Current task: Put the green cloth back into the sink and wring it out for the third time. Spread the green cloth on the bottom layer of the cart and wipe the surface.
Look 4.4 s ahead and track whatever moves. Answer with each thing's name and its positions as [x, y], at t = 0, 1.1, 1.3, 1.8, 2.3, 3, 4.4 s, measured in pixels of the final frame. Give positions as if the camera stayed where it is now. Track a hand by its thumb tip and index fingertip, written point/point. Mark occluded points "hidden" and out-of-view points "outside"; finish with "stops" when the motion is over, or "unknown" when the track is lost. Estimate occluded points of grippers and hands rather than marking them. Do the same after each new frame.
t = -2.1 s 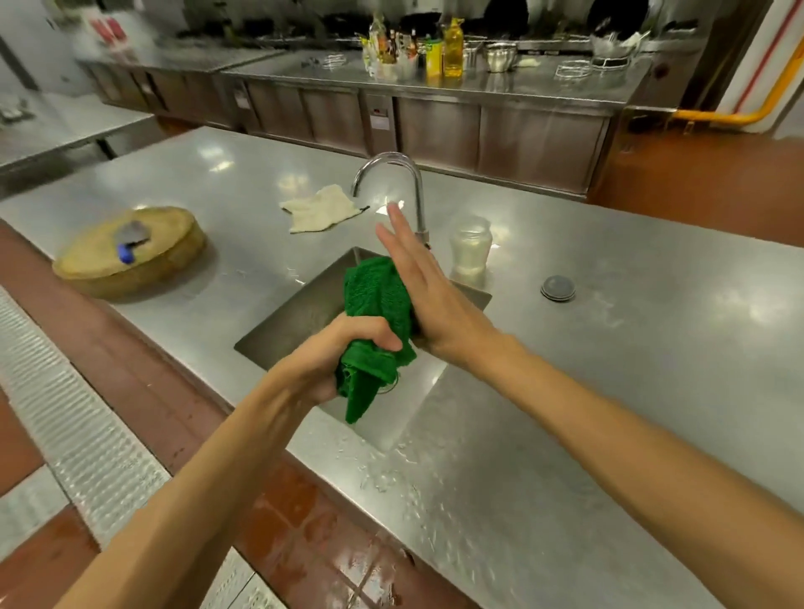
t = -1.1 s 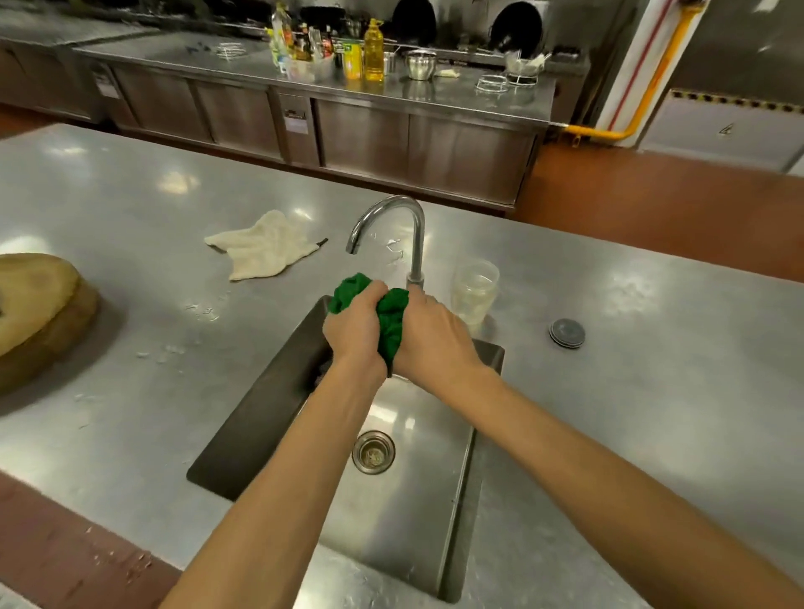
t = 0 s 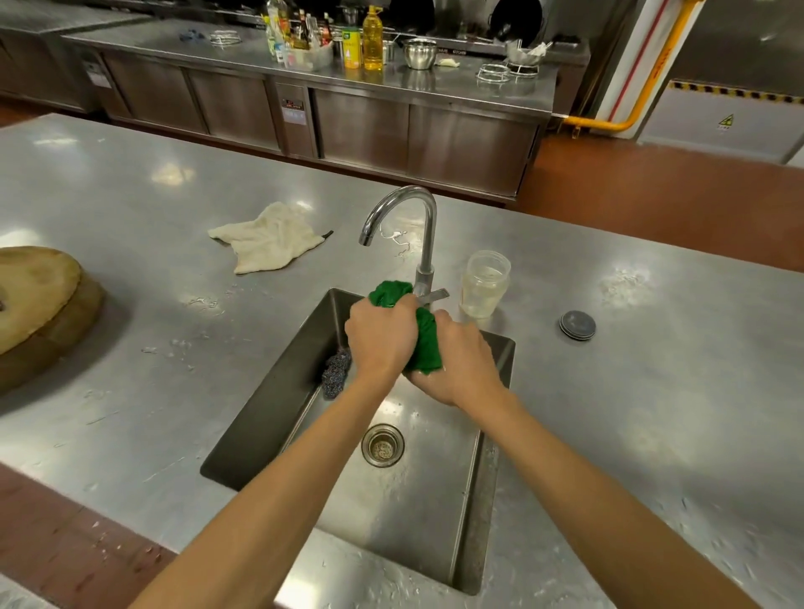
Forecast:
green cloth: [412, 326] [418, 357] [465, 376] outside hidden hidden hidden
left hand: [410, 299]/[409, 317] [438, 331]/[436, 317] [484, 352]/[462, 326] outside unknown
right hand: [400, 362]/[423, 336] [380, 392]/[391, 375] [435, 412]/[448, 363] outside unknown

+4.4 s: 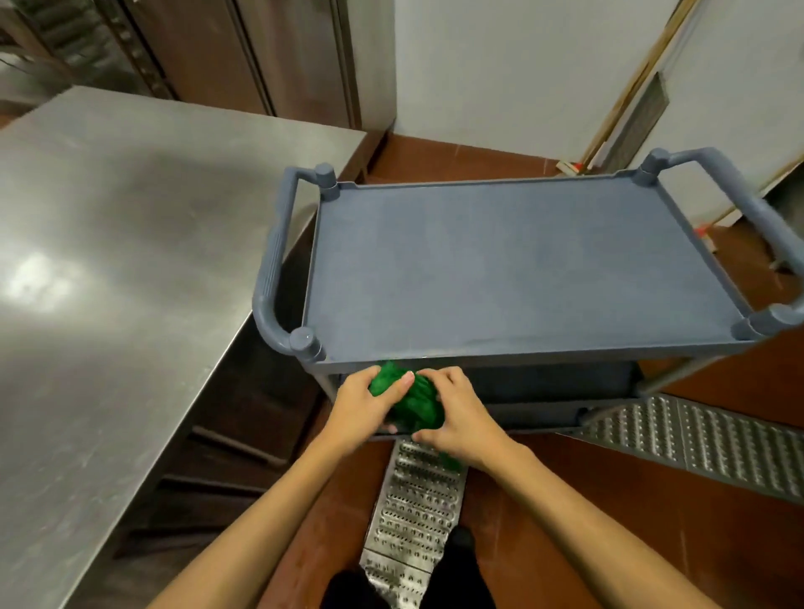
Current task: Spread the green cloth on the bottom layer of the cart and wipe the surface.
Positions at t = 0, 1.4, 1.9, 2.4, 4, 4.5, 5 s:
green cloth: [412, 402] [437, 435] [432, 403] [405, 352] [408, 414] [412, 441] [419, 452]
left hand: [410, 377]/[405, 386] [417, 423]/[415, 422] unknown
right hand: [415, 438]/[419, 376] [455, 418]/[456, 421] [450, 381]/[448, 378] [431, 352]/[431, 345] [449, 419]/[437, 414] [452, 449]/[441, 447] [454, 430]/[444, 432]

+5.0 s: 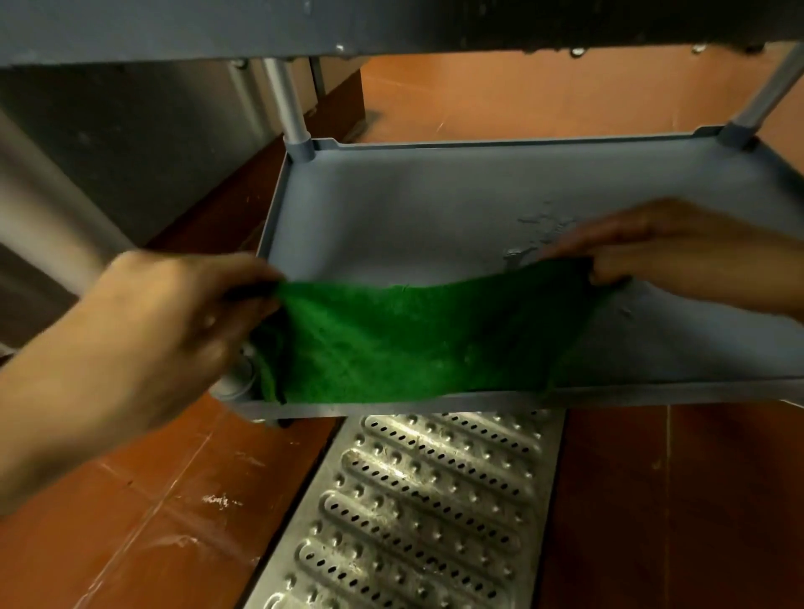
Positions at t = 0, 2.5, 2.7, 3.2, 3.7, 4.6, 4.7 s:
green cloth: [427, 339] [565, 203] [566, 211] [571, 243] [520, 290] [395, 363] [396, 368]
left hand: [273, 297]/[295, 272] [485, 233]/[495, 227] [488, 235]/[498, 224] [485, 264]/[491, 259] [401, 306]/[416, 301] unknown
right hand: [579, 277]/[549, 261] [650, 254]/[633, 218] [662, 259]/[638, 219] [686, 304]/[645, 268] [603, 347]/[578, 318] [480, 350]/[473, 360] [484, 318]/[474, 331]

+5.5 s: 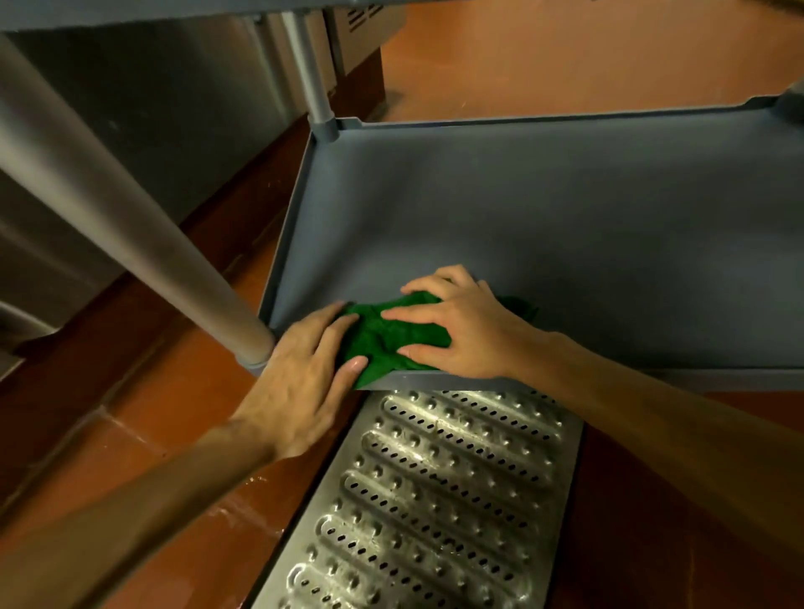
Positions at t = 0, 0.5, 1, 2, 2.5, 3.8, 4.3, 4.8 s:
green cloth: [402, 337] [381, 288] [453, 289] [748, 255] [597, 194] [381, 161] [527, 143] [781, 172]
left hand: [362, 356]/[361, 316] [349, 287]/[340, 256] [381, 266]/[363, 259] [580, 246]/[562, 248] [536, 231]/[517, 226] [477, 266]/[432, 230] [467, 266]/[434, 238] [508, 273]/[481, 246]
right hand: [402, 348]/[384, 309] [342, 316]/[339, 309] [438, 303]/[459, 285] [748, 233]/[774, 242] [557, 173]/[572, 173] [342, 161]/[356, 160] [527, 145]/[526, 126] [759, 181]/[793, 157]

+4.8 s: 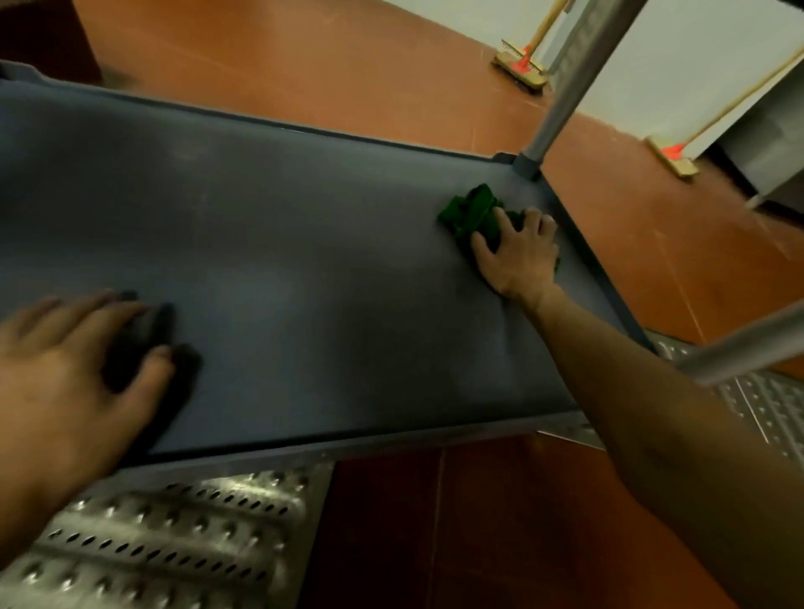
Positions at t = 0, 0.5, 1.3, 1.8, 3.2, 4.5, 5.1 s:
green cloth: [492, 229] [495, 224] [304, 224] [551, 252] [448, 336] [269, 385] [387, 308]
left hand: [179, 360]/[151, 315] [390, 336]/[376, 290] [391, 356]/[371, 307] [392, 359]/[373, 303] [41, 430]/[14, 335] outside [191, 347]/[187, 300]
right hand: [476, 236]/[502, 215] [477, 212]/[498, 199] [341, 256]/[315, 214] [571, 279]/[567, 255] [435, 343]/[454, 305] [267, 398]/[295, 384] [376, 288]/[404, 284]

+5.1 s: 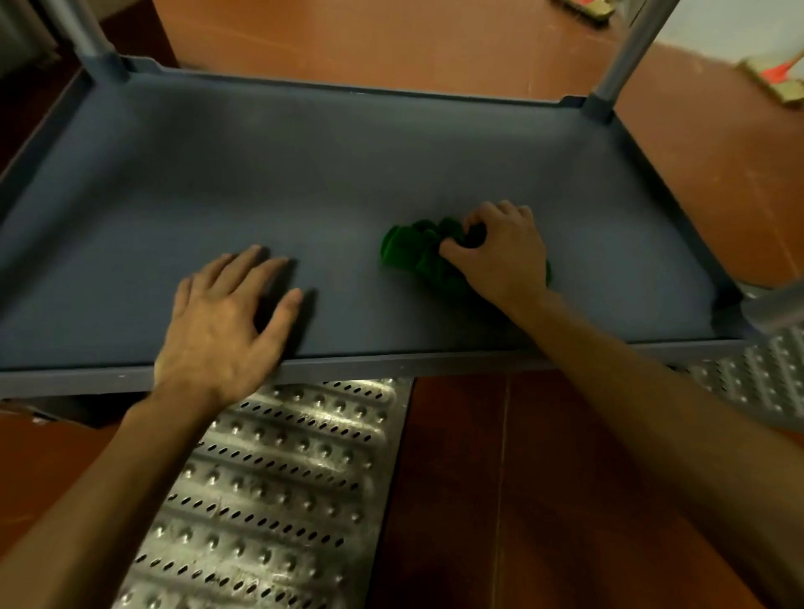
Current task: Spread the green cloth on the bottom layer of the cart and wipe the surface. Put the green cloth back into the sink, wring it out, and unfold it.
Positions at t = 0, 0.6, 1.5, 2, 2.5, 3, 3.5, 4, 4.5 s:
green cloth: [452, 257] [282, 238] [367, 193] [154, 162] [194, 270] [465, 254] [423, 259] hidden hidden
left hand: [296, 289]/[284, 255] [272, 263]/[235, 211] [149, 282]/[62, 203] [117, 244]/outside [101, 234]/[53, 190] [125, 255]/[76, 214] [281, 292]/[266, 227] unknown
right hand: [442, 239]/[469, 234] [252, 246]/[245, 221] [350, 174]/[381, 164] [105, 172]/[120, 148] [143, 288]/[141, 268] [480, 264]/[485, 243] [439, 267]/[438, 255] unknown

